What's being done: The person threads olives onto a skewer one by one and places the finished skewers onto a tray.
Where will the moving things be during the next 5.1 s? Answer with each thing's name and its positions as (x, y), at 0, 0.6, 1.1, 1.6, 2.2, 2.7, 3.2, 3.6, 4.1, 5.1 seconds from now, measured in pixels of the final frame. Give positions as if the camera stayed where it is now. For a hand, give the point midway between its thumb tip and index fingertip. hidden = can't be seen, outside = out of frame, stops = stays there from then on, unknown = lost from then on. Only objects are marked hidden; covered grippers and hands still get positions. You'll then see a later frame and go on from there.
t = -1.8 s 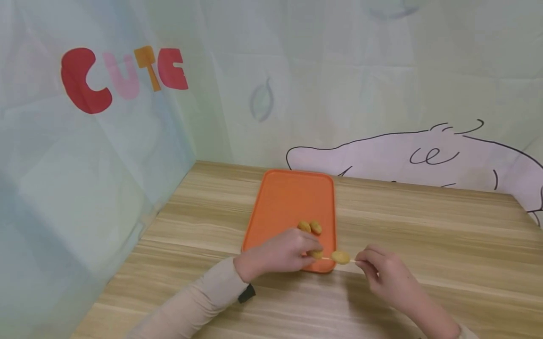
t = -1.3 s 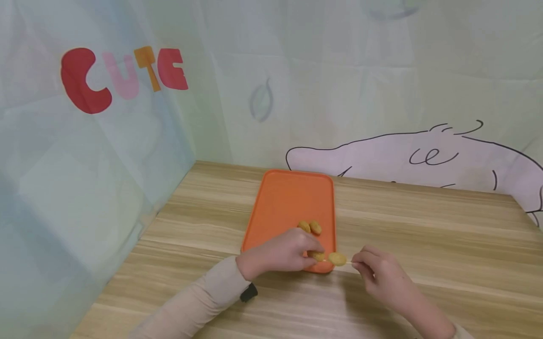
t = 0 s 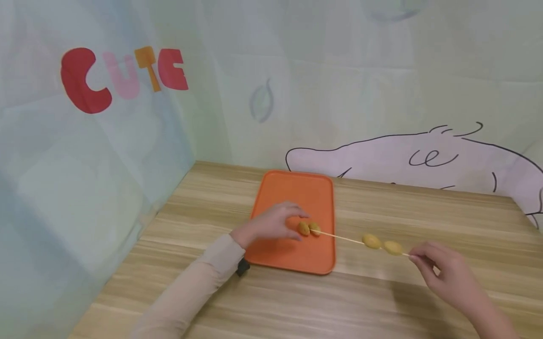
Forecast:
wooden skewer: (360, 242) (361, 243) (358, 243) (356, 246) (354, 249) (353, 251) (354, 256) (354, 258) (352, 259) (346, 259)
yellow-green olive: (393, 248) (394, 248) (390, 249) (388, 250) (387, 252) (385, 254) (387, 257) (388, 258) (385, 260) (380, 259)
yellow-green olive: (372, 241) (372, 241) (369, 242) (368, 245) (366, 248) (363, 249) (364, 254) (365, 255) (363, 257) (358, 256)
yellow-green olive: (304, 228) (304, 228) (304, 229) (305, 230) (298, 237) (296, 244) (298, 249) (299, 251) stops
left hand: (296, 228) (295, 231) (295, 231) (294, 232) (288, 239) (287, 245) (289, 251) (290, 253) (290, 255) (293, 257)
right hand: (398, 257) (396, 257) (392, 257) (391, 258) (390, 259) (390, 263) (394, 268) (395, 269) (392, 270) (386, 268)

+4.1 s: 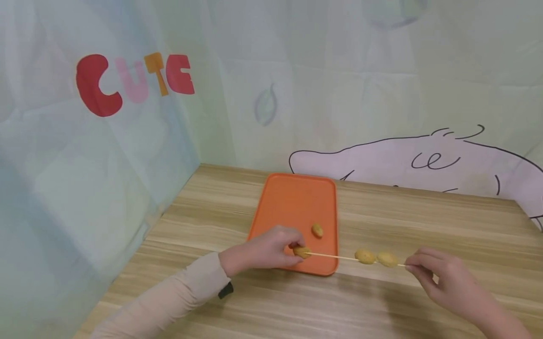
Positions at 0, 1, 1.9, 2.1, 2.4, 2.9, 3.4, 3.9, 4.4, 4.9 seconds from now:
wooden skewer: (355, 259) (349, 258) (341, 258) (339, 258) (336, 258) (331, 258) (329, 258) (327, 258) (335, 252) (353, 244)
yellow-green olive: (387, 259) (382, 259) (372, 258) (370, 258) (365, 258) (360, 258) (358, 258) (356, 259) (364, 254) (382, 248)
yellow-green olive: (365, 256) (360, 256) (351, 255) (348, 255) (345, 255) (341, 255) (337, 255) (335, 256) (344, 251) (362, 244)
yellow-green olive: (302, 251) (305, 253) (306, 253) (307, 253) (308, 253) (309, 253) (311, 254) (314, 255) (324, 250) (343, 242)
left hand: (293, 255) (296, 256) (298, 257) (298, 257) (299, 257) (300, 257) (302, 258) (305, 258) (314, 252) (314, 238)
right hand: (394, 269) (388, 267) (378, 267) (376, 266) (371, 267) (365, 266) (363, 267) (360, 268) (368, 262) (389, 259)

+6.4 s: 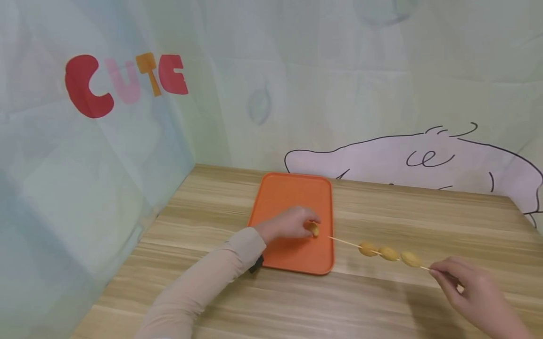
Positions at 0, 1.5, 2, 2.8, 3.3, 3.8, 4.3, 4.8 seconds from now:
wooden skewer: (379, 253) (368, 254) (363, 254) (355, 254) (353, 255) (352, 255) (349, 255) (346, 255)
yellow-green olive: (411, 259) (399, 258) (395, 257) (387, 254) (386, 254) (385, 254) (382, 255) (378, 255)
yellow-green olive: (389, 253) (377, 253) (373, 254) (365, 253) (363, 253) (363, 254) (359, 252) (357, 253)
yellow-green olive: (367, 249) (356, 250) (351, 251) (344, 252) (343, 253) (342, 253) (339, 253) (336, 252)
yellow-green olive: (314, 230) (308, 237) (302, 240) (296, 244) (298, 247) (302, 247) stops
left hand: (306, 229) (300, 239) (293, 244) (288, 247) (291, 249) (295, 250) stops
right hand: (415, 269) (405, 269) (402, 269) (394, 264) (394, 266) (393, 266) (389, 266) (383, 265)

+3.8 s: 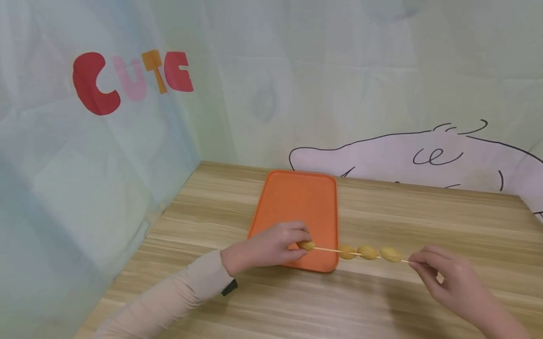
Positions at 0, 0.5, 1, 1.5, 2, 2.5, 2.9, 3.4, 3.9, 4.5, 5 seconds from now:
wooden skewer: (356, 253) (353, 253) (351, 254) (345, 253) (341, 254) (339, 249) (329, 242) (320, 224) (320, 208) (314, 208) (311, 210)
yellow-green olive: (390, 253) (387, 254) (383, 254) (377, 254) (371, 255) (369, 253) (357, 251) (345, 233) (343, 219) (333, 218) (329, 220)
yellow-green olive: (367, 252) (364, 251) (361, 252) (355, 252) (350, 252) (348, 248) (338, 243) (329, 226) (327, 212) (320, 212) (316, 214)
yellow-green olive: (346, 251) (344, 251) (341, 251) (334, 251) (331, 252) (329, 246) (320, 238) (312, 220) (312, 205) (307, 205) (304, 207)
yellow-green olive: (306, 245) (308, 245) (309, 245) (310, 246) (312, 247) (312, 241) (305, 231) (297, 211) (299, 195) (297, 194) (294, 198)
left hand: (299, 248) (300, 248) (302, 249) (303, 249) (304, 249) (303, 242) (297, 232) (288, 210) (273, 197) (255, 216) (253, 230)
right hand: (398, 265) (393, 265) (388, 264) (382, 263) (378, 264) (370, 260) (358, 263) (347, 246) (344, 233) (331, 231) (327, 233)

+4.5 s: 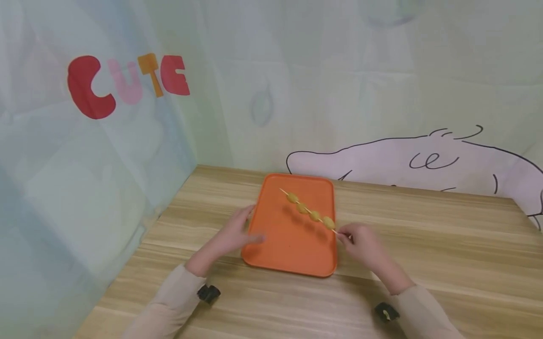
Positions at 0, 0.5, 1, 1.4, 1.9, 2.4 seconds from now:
left hand: (251, 219) (248, 233) (245, 243) stops
right hand: (326, 235) (322, 236) (319, 236) (318, 239) stops

